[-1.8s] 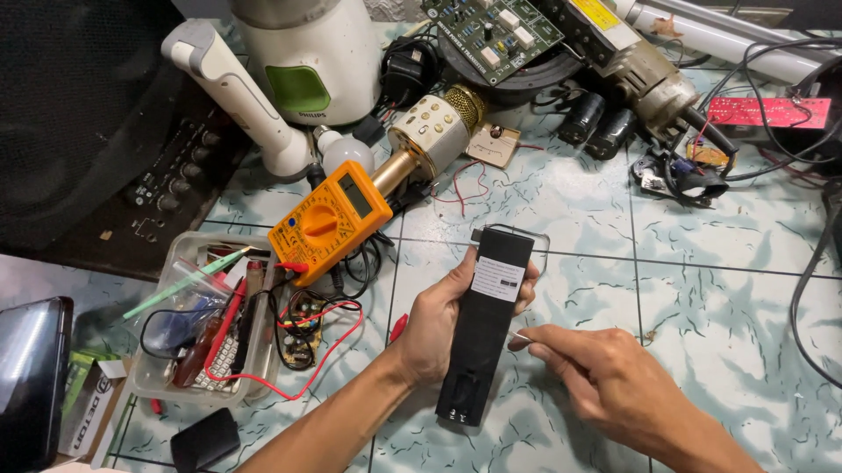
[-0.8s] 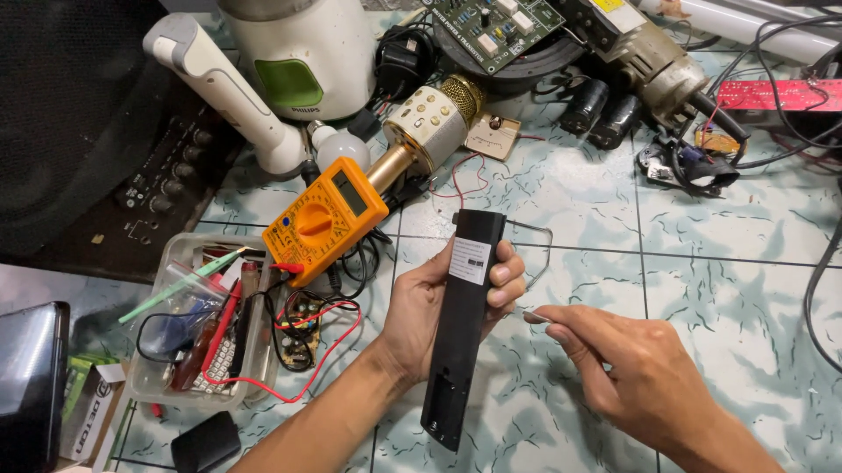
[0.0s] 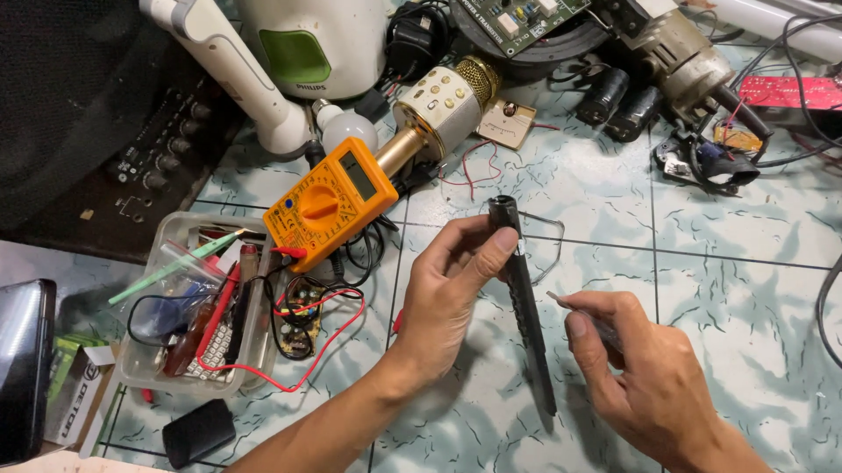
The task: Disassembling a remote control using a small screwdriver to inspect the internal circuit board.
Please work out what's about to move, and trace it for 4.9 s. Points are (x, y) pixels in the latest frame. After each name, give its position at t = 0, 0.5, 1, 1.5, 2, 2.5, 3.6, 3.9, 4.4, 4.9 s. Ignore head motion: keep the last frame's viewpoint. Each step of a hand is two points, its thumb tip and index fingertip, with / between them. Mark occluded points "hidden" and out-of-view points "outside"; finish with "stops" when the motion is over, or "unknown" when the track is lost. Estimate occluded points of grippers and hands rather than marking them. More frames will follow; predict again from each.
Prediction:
black remote control: (525, 309) (516, 329) (516, 348) (515, 347) (506, 358) (505, 366) (499, 366) (495, 369) (494, 369) (496, 361)
small clear-handled screwdriver: (599, 328) (565, 305) (555, 281) (553, 287) (552, 307) (552, 316) (544, 320) (532, 320) (533, 321) (529, 329)
left hand: (508, 239)/(509, 223) (531, 256)/(520, 250) (527, 251)/(538, 273) (489, 233)/(551, 262) (486, 238)/(556, 256) (493, 243)/(568, 265) (485, 243)/(559, 267) (478, 244)/(551, 268) (483, 245)/(552, 271) (481, 236)/(551, 266)
right hand: (579, 326)/(570, 305) (582, 321)/(554, 287) (589, 308)/(561, 277) (584, 313)/(557, 280) (576, 328)/(556, 305) (583, 335)/(555, 308) (587, 351)/(551, 316) (587, 355)/(541, 313) (556, 341)/(539, 311) (563, 347)/(532, 323)

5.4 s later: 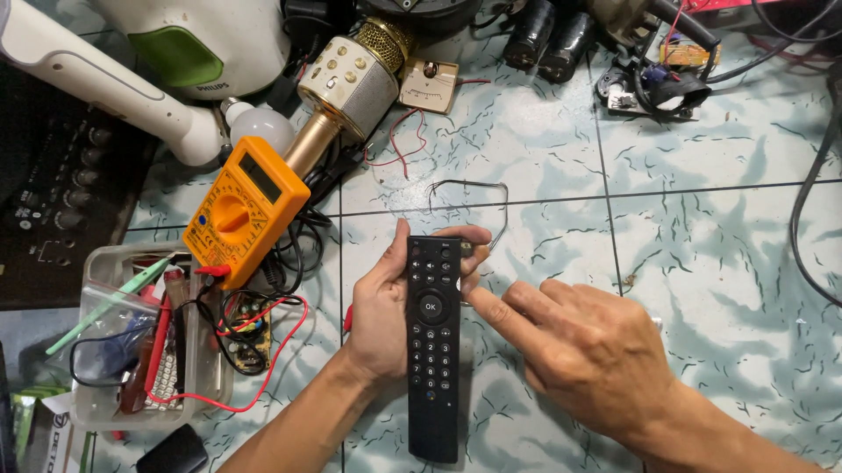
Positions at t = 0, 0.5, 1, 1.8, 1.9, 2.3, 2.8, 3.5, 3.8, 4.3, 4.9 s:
black remote control: (433, 347) (430, 348) (426, 351) (428, 351) (430, 351) (435, 349) (434, 345) (431, 345) (431, 340) (428, 341) (411, 342)
small clear-handled screwdriver: (466, 304) (474, 317) (469, 321) (469, 327) (469, 325) (473, 326) (472, 321) (472, 325) (468, 314) (478, 315) (453, 309)
left hand: (401, 219)/(480, 236) (416, 218)/(479, 253) (416, 219)/(476, 260) (417, 219)/(484, 258) (415, 219)/(485, 256) (413, 219)/(487, 253) (411, 218)/(487, 250) (409, 217)/(485, 249) (405, 214)/(485, 241) (402, 215)/(488, 248) (385, 211)/(472, 238)
right hand: (536, 318)/(478, 291) (530, 341)/(482, 308) (518, 340)/(480, 316) (525, 346)/(481, 322) (529, 349)/(483, 321) (542, 357)/(492, 324) (536, 357)/(488, 315) (520, 345)/(483, 320) (530, 334)/(486, 307) (521, 341)/(485, 307) (532, 325)/(468, 300)

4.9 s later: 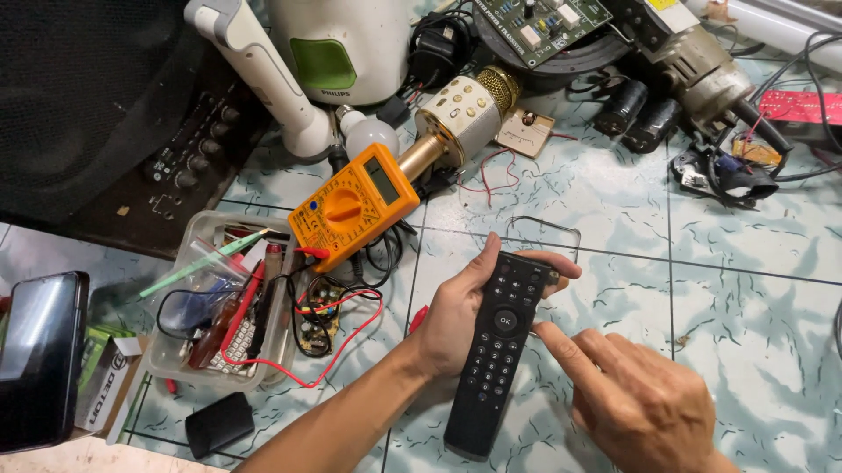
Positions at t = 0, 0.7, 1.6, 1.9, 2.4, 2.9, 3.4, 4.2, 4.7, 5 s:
black remote control: (496, 353) (493, 354) (516, 343) (527, 370) (533, 371) (555, 378) (558, 378) (546, 354) (552, 355) (562, 342)
small clear-handled screwdriver: (533, 332) (534, 334) (640, 312) stops
left hand: (494, 232)/(570, 271) (490, 226)/(563, 264) (511, 232)/(538, 228) (546, 258)/(556, 253) (559, 276)/(567, 253) (557, 282)/(564, 268) (560, 281)/(550, 280) (538, 260)/(533, 248) (542, 262)/(541, 249) (533, 263)/(544, 238)
right hand: (602, 362)/(545, 327) (585, 347)/(543, 321) (541, 332)/(540, 289) (544, 318)/(536, 298) (556, 314)/(540, 298) (558, 318)/(542, 302) (561, 320)/(546, 300) (553, 351)/(535, 328) (556, 354)/(542, 320) (567, 352)/(560, 312)

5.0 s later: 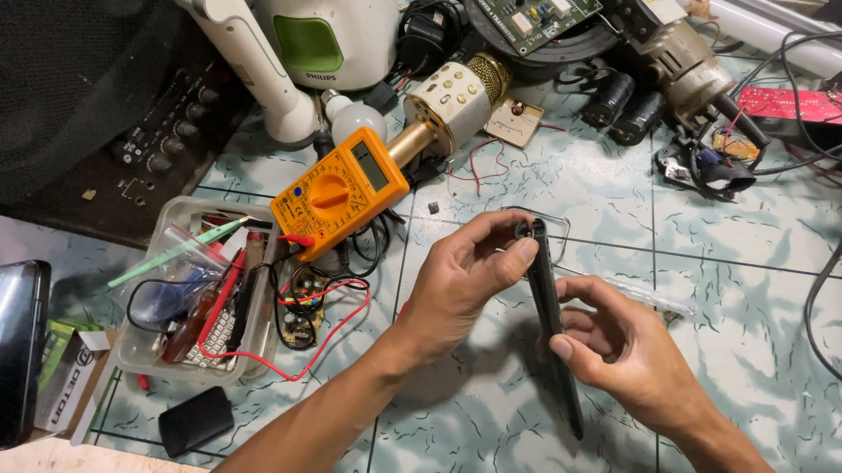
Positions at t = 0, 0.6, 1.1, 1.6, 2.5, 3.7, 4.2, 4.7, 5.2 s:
black remote control: (553, 328) (557, 323) (575, 313) (565, 322) (575, 353) (570, 346) (568, 334) (565, 336) (567, 345)
left hand: (527, 248)/(536, 224) (519, 255)/(560, 229) (513, 243)/(555, 244) (554, 268)/(550, 235) (560, 274)/(570, 263) (548, 259)/(553, 270) (568, 302)/(573, 260) (566, 307)/(579, 259) (574, 315)/(584, 271)
right hand: (556, 339)/(549, 300) (536, 359)/(583, 300) (552, 338)/(606, 311) (563, 339)/(577, 294) (580, 323)/(571, 294) (570, 303)/(558, 285) (581, 293)/(559, 277) (581, 294)/(568, 281) (578, 298)/(566, 289)

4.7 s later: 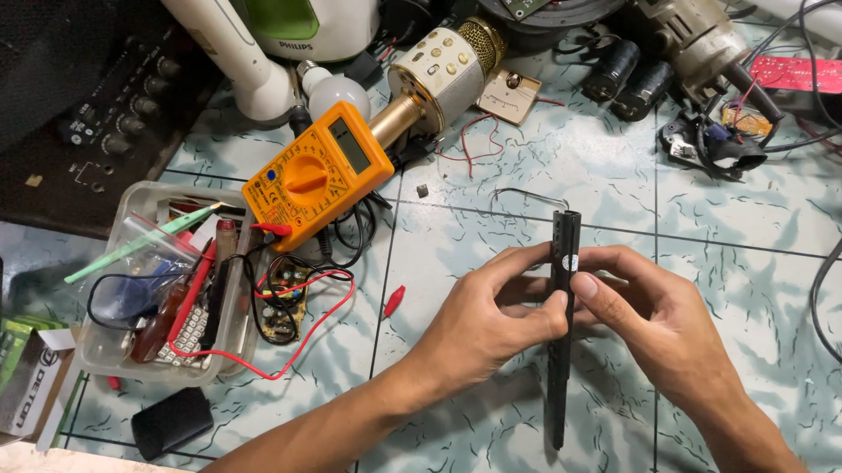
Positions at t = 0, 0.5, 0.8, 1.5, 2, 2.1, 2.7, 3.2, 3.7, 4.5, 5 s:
black remote control: (560, 328) (563, 338) (559, 339) (551, 348) (530, 311) (519, 297) (505, 281) (516, 269) (521, 257) (515, 249) (512, 257)
left hand: (562, 299)/(576, 247) (571, 308)/(582, 259) (564, 309)/(581, 262) (560, 318)/(585, 275) (534, 286)/(555, 241) (521, 268)/(537, 227) (504, 259)/(522, 216) (509, 245)/(526, 187) (516, 250)/(546, 190) (513, 250)/(528, 194) (514, 262)/(528, 219)
right hand: (578, 283)/(563, 268) (574, 288)/(562, 278) (566, 293)/(560, 284) (560, 298)/(563, 288) (543, 263)/(542, 253) (530, 244)/(531, 238) (520, 231)/(521, 226) (535, 212)/(524, 207) (540, 209)/(531, 196) (528, 232)/(527, 190) (525, 239)/(523, 194)

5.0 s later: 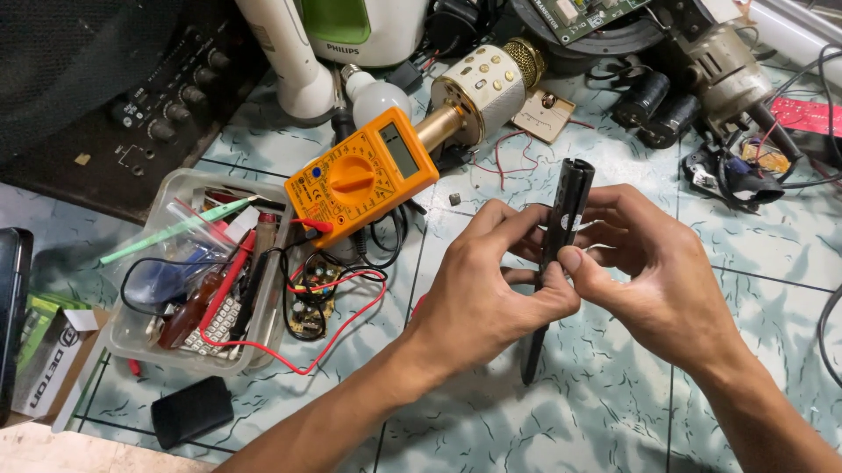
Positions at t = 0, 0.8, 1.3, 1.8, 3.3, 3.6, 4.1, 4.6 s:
black remote control: (551, 271) (549, 269) (560, 263) (572, 264) (544, 297) stops
left hand: (560, 276)/(572, 236) (561, 273)/(576, 240) (563, 272)/(571, 216) (575, 266)/(572, 215) (553, 230)/(539, 196) (551, 231)/(542, 194) (550, 226)/(541, 192) (547, 221)/(535, 192)
right hand: (563, 255)/(561, 211) (561, 258)/(568, 210) (583, 239)/(567, 191) (588, 244)/(575, 203) (557, 263)/(544, 231) (554, 262)/(541, 229) (553, 262)/(543, 238) (551, 251)/(531, 232)

